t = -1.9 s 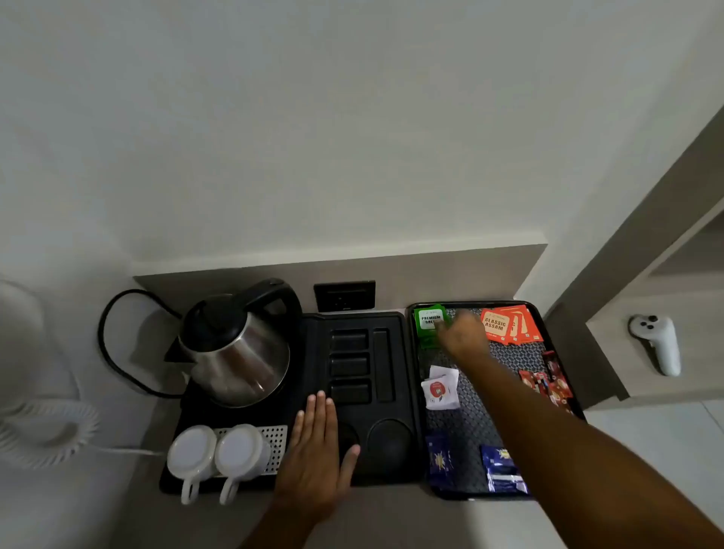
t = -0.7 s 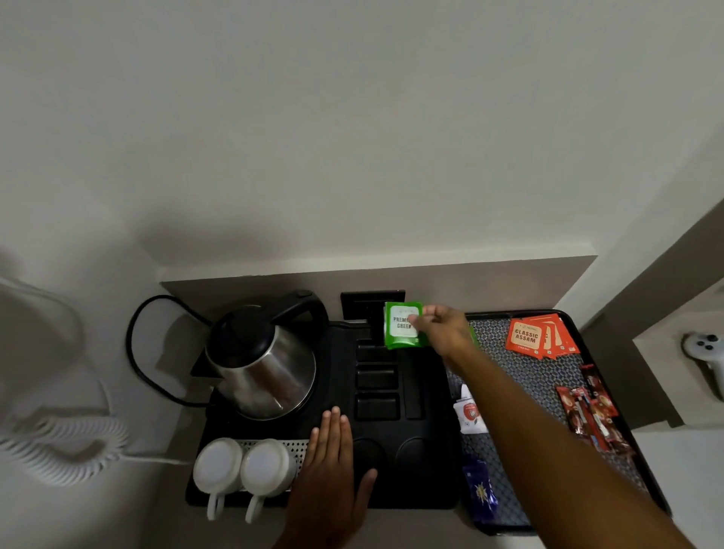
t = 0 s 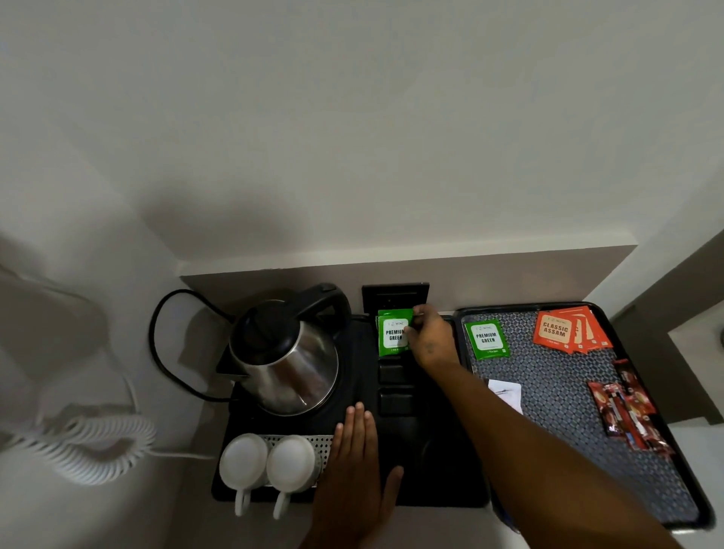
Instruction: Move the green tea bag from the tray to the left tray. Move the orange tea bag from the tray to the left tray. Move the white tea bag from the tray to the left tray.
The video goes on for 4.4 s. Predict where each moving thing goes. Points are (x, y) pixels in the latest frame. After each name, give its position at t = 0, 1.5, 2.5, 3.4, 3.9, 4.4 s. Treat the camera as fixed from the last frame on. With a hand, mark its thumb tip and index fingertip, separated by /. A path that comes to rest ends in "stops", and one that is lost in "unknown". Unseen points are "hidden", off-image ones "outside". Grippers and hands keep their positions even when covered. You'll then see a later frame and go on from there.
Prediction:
orange tea bag: (555, 331) (555, 329) (396, 360) stops
white tea bag: (507, 394) (507, 394) (507, 394) (503, 410) (500, 412) (393, 401)
right hand: (406, 330)/(415, 314) (552, 331)/(583, 330) (410, 366)/(409, 352) (500, 411)/(514, 400) (498, 422)/(508, 412) (393, 402)/(392, 391)

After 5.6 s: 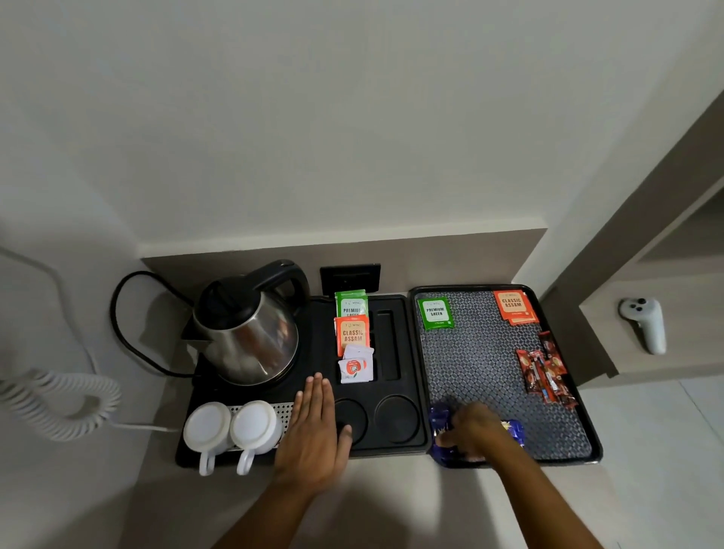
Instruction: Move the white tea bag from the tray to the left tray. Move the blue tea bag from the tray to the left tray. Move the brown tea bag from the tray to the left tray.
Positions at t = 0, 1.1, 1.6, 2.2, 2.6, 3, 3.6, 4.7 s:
blue sachet: (443, 430) (382, 303) (382, 308) (381, 316) stops
brown sachet: (531, 371) (531, 371) (531, 371) (531, 371) (531, 371) (528, 364) (524, 361) (388, 354)
right hand: (439, 437)/(455, 437) (380, 317)/(388, 319) (383, 315)/(393, 315) (397, 313)/(402, 323) (546, 367)/(552, 377) (515, 372)/(538, 373) (516, 373)/(539, 369) (409, 325)/(412, 346)

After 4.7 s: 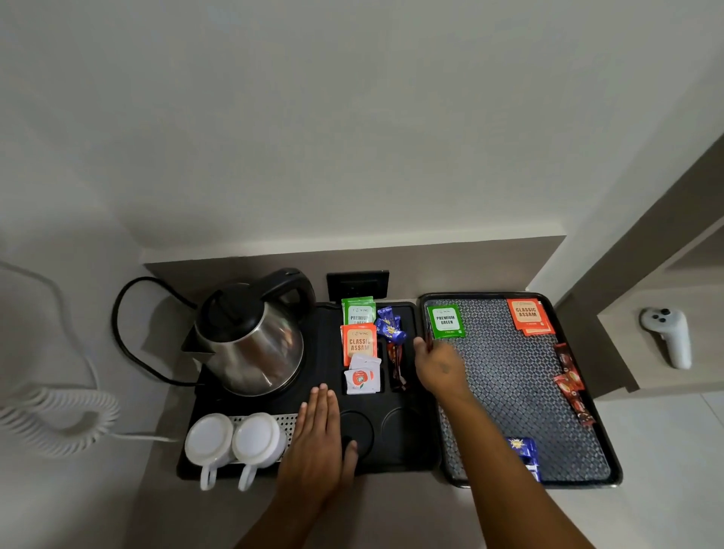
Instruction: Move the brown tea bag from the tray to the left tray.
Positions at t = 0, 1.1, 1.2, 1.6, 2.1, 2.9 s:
right hand: (418, 336)/(421, 357) (404, 354)/(403, 358) (401, 354)/(400, 357) (401, 365)/(409, 370) (383, 331)/(396, 331) (386, 380)/(403, 352)

